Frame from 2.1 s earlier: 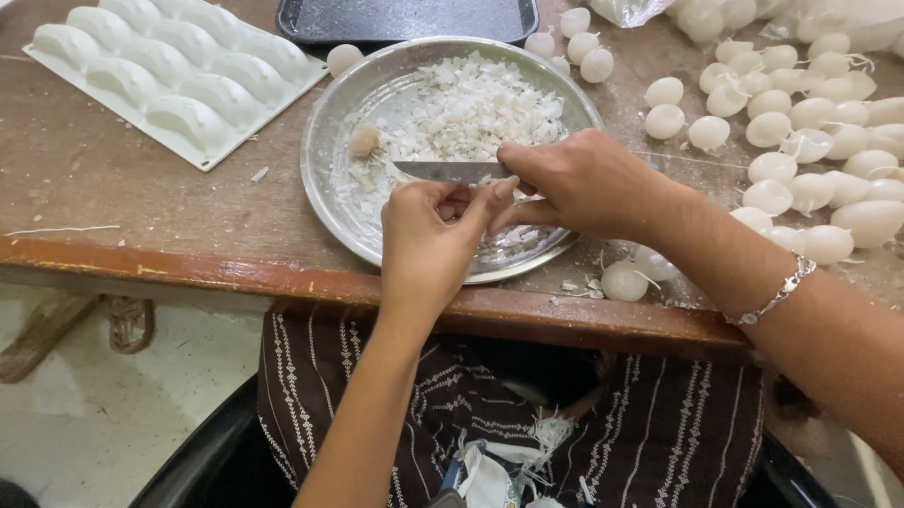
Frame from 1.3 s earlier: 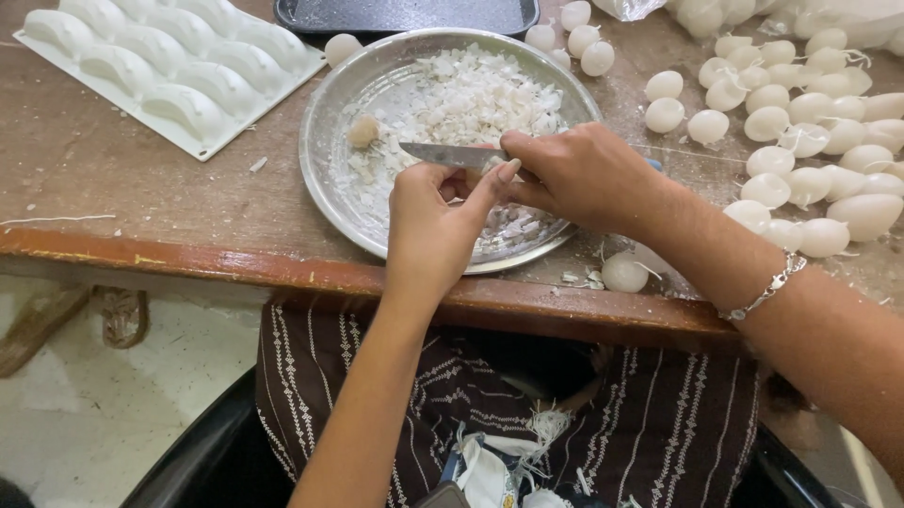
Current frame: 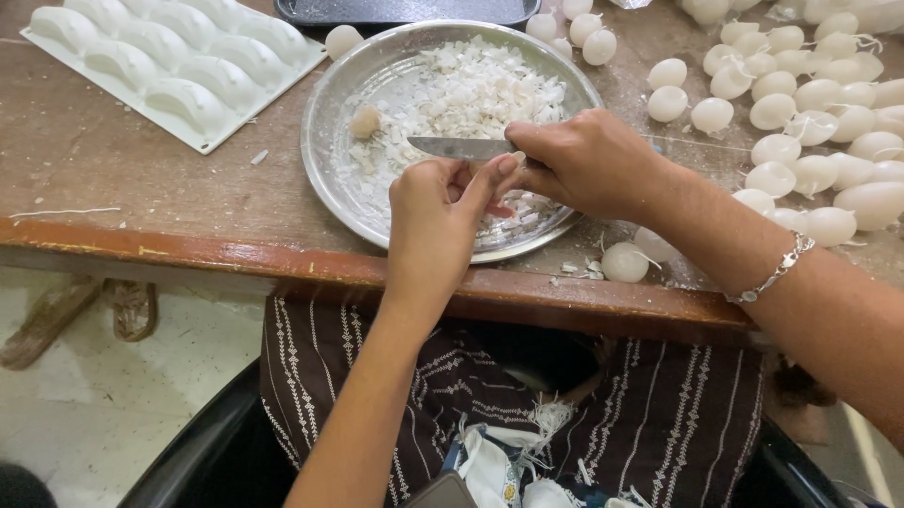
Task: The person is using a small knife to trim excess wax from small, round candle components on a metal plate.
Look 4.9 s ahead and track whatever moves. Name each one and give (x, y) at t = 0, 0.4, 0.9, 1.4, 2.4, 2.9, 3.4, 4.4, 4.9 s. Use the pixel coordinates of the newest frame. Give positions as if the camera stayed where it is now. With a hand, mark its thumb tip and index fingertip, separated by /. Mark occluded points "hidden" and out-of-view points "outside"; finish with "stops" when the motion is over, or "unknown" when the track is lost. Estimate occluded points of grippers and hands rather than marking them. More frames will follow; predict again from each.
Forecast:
small knife with dark handle: (496, 148) (495, 148) (518, 106) (520, 98) (499, 144) (496, 137) (503, 135) (504, 139) (506, 142)
small round beige wax candle: (489, 169) (486, 166) (491, 153) (490, 157) (504, 168) (495, 165) (505, 164) (511, 167) (512, 171)
left hand: (517, 160)/(507, 186) (515, 151)/(508, 176) (506, 164)/(483, 132) (495, 173)/(479, 133) (512, 167)/(495, 157) (506, 168)/(496, 148) (513, 179)/(503, 148) (515, 173)/(517, 154) (511, 174)/(511, 152)
right hand: (502, 183)/(523, 155) (506, 177)/(518, 156) (522, 134)/(555, 145) (531, 121)/(535, 101) (501, 203)/(472, 142) (498, 201)/(468, 136) (507, 200)/(475, 135) (520, 200)/(478, 130) (521, 199)/(481, 135)

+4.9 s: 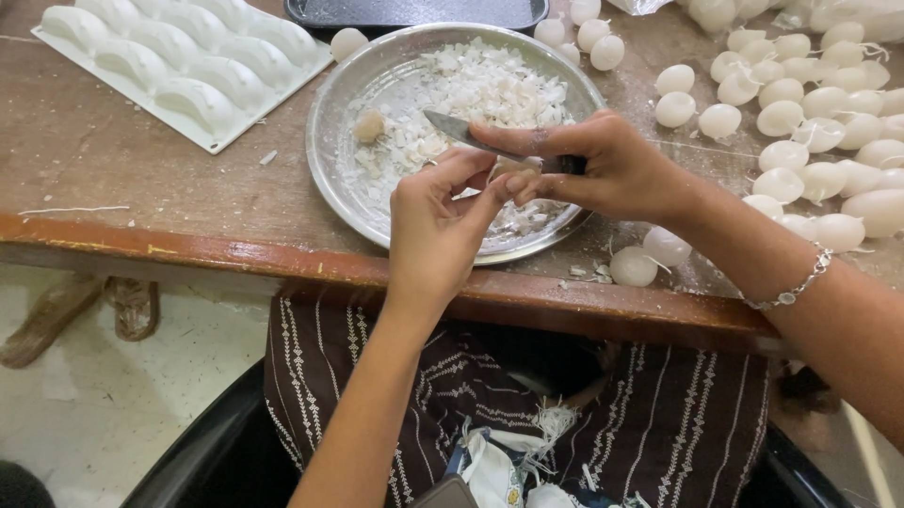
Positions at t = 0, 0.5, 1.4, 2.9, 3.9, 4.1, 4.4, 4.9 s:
small knife with dark handle: (508, 147) (501, 150) (495, 154) (499, 163) (514, 161) (511, 160) (511, 163) (525, 105)
small round beige wax candle: (514, 175) (510, 175) (496, 172) (501, 187) (517, 183) (513, 183) (506, 181) (503, 174)
left hand: (514, 179)/(513, 156) (518, 176)/(512, 160) (510, 167)/(481, 161) (521, 195)/(498, 158) (511, 198)/(519, 183) (509, 196)/(517, 192) (520, 186)/(520, 151) (519, 191)/(499, 162)
right hand: (523, 204)/(484, 139) (521, 206)/(477, 149) (516, 203)/(471, 150) (514, 208)/(542, 167) (525, 209)/(549, 167) (522, 204)/(547, 165) (518, 186)/(545, 175) (531, 152)/(546, 124)

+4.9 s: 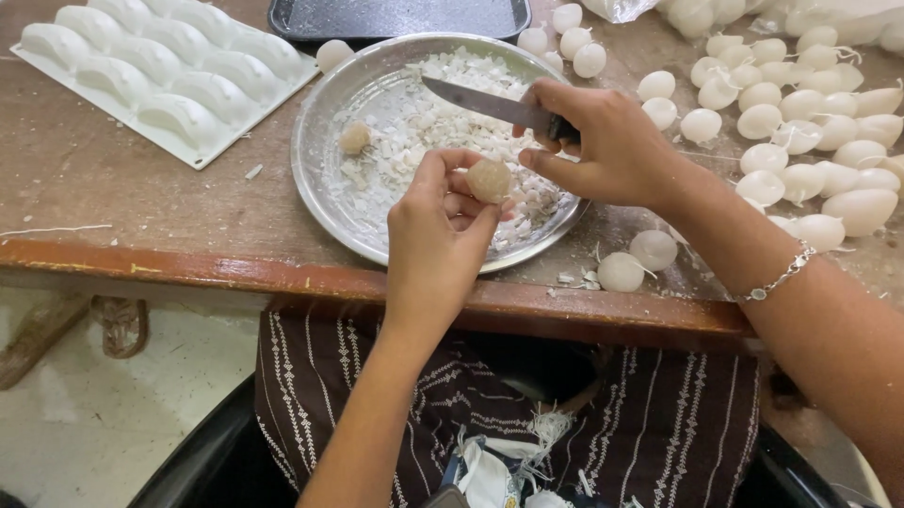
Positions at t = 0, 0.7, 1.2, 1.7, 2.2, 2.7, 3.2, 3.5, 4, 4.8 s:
small knife with dark handle: (508, 110) (484, 143) (474, 166) (477, 178) (477, 178) (474, 178) (469, 173) (475, 165) (488, 124) (482, 163)
small round beige wax candle: (489, 179) (482, 170) (490, 185) (487, 195) (482, 193) (477, 192) (470, 188) (467, 179) (472, 166) (488, 184)
left hand: (505, 196)/(484, 167) (492, 181)/(482, 151) (505, 184)/(506, 196) (515, 193)/(500, 222) (511, 184)/(513, 201) (507, 179)/(514, 165) (504, 176)/(509, 185) (511, 166)/(488, 168) (501, 169)/(479, 143) (514, 185)/(507, 177)
right hand: (516, 157)/(530, 128) (513, 163)/(469, 125) (498, 199)/(461, 158) (502, 216)/(467, 176) (499, 205)/(466, 171) (494, 203)/(460, 170) (488, 198)/(458, 166) (493, 192)/(464, 151) (505, 174)/(478, 101) (499, 205)/(469, 153)

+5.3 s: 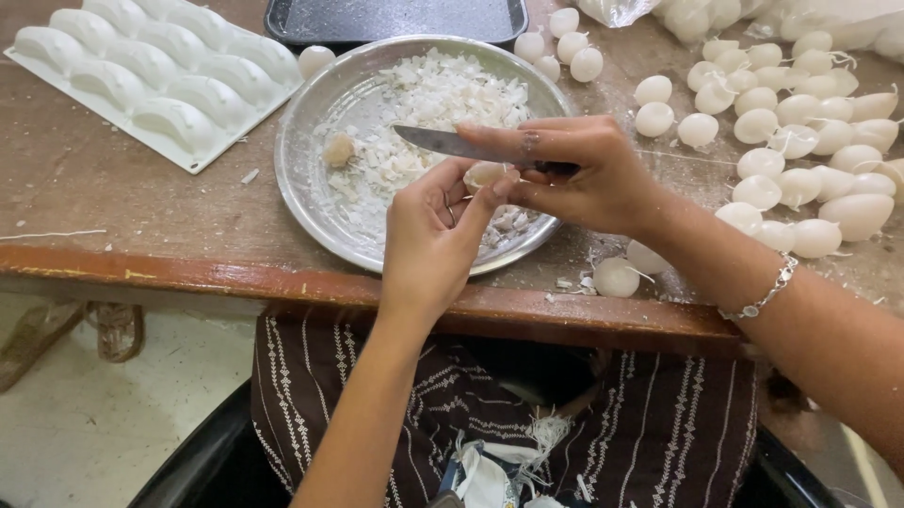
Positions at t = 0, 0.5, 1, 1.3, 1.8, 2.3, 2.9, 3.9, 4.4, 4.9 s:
small knife with dark handle: (483, 151) (484, 157) (485, 166) (486, 179) (484, 134) (488, 143) (481, 151) (491, 176) (488, 177) (483, 173)
small round beige wax candle: (484, 178) (486, 177) (484, 183) (483, 193) (469, 165) (477, 171) (492, 180) (501, 196) (495, 195) (487, 191)
left hand: (508, 179)/(509, 170) (511, 171)/(511, 168) (516, 175)/(512, 173) (519, 182)/(520, 183) (503, 173)/(468, 148) (510, 184)/(486, 149) (510, 187)/(507, 170) (526, 197)/(519, 204) (529, 193)/(518, 197) (511, 184)/(502, 183)
right hand: (495, 197)/(469, 137) (499, 196)/(470, 149) (504, 196)/(473, 158) (507, 203)/(481, 172) (502, 182)/(477, 127) (520, 184)/(479, 128) (493, 204)/(462, 145) (506, 217)/(479, 169) (506, 216)/(477, 173) (503, 205)/(477, 167)

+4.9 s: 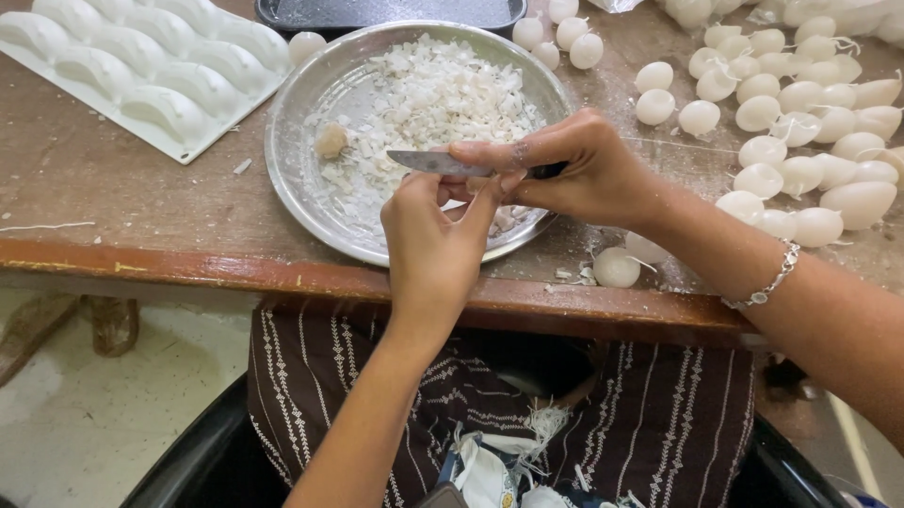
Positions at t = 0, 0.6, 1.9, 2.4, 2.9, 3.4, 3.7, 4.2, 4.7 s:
small knife with dark handle: (477, 167) (474, 171) (482, 119) (484, 133) (493, 126) (475, 155) (474, 152) (472, 149) (477, 157)
small round beige wax candle: (482, 185) (477, 187) (478, 159) (490, 165) (502, 162) (493, 180) (489, 178) stops
left hand: (506, 177)/(497, 176) (510, 173)/(477, 167) (500, 195)/(473, 129) (502, 185)/(480, 142) (515, 189)/(497, 123) (508, 185)/(496, 166) (508, 179)/(491, 169) (505, 174)/(501, 179) (511, 171)/(500, 183)
right hand: (498, 198)/(471, 159) (494, 202)/(464, 165) (483, 178)/(462, 95) (501, 194)/(468, 117) (512, 189)/(482, 110) (492, 196)/(457, 149) (487, 200)/(456, 149) (488, 196)/(454, 146) (491, 205)/(458, 152)

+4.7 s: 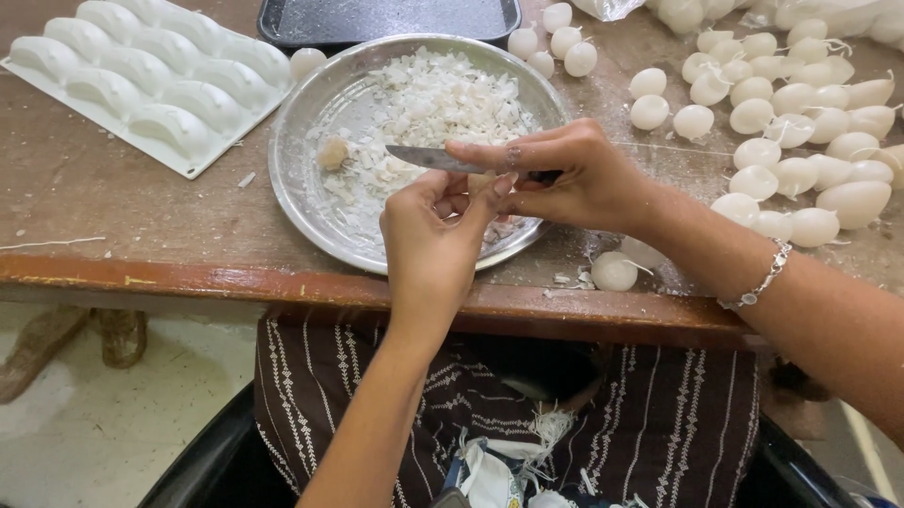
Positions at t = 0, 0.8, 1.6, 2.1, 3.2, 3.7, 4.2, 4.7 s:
small knife with dark handle: (476, 164) (475, 178) (476, 168) (474, 174) (485, 121) (480, 117) (480, 141) (485, 159)
small round beige wax candle: (484, 185) (485, 191) (489, 188) (488, 192) (469, 183) (459, 181) (461, 169) (480, 181)
left hand: (509, 178)/(499, 189) (507, 186)/(495, 165) (519, 184)/(505, 204) (517, 181)/(506, 199) (510, 182)/(475, 170) (490, 182)/(478, 155) (475, 183)/(462, 154) (484, 199)/(486, 192)
right hand: (491, 211)/(458, 159) (489, 207)/(459, 159) (498, 215)/(464, 161) (500, 212)/(464, 172) (500, 172)/(478, 113) (508, 136)/(488, 118) (490, 172)/(517, 166) (491, 206)/(498, 169)

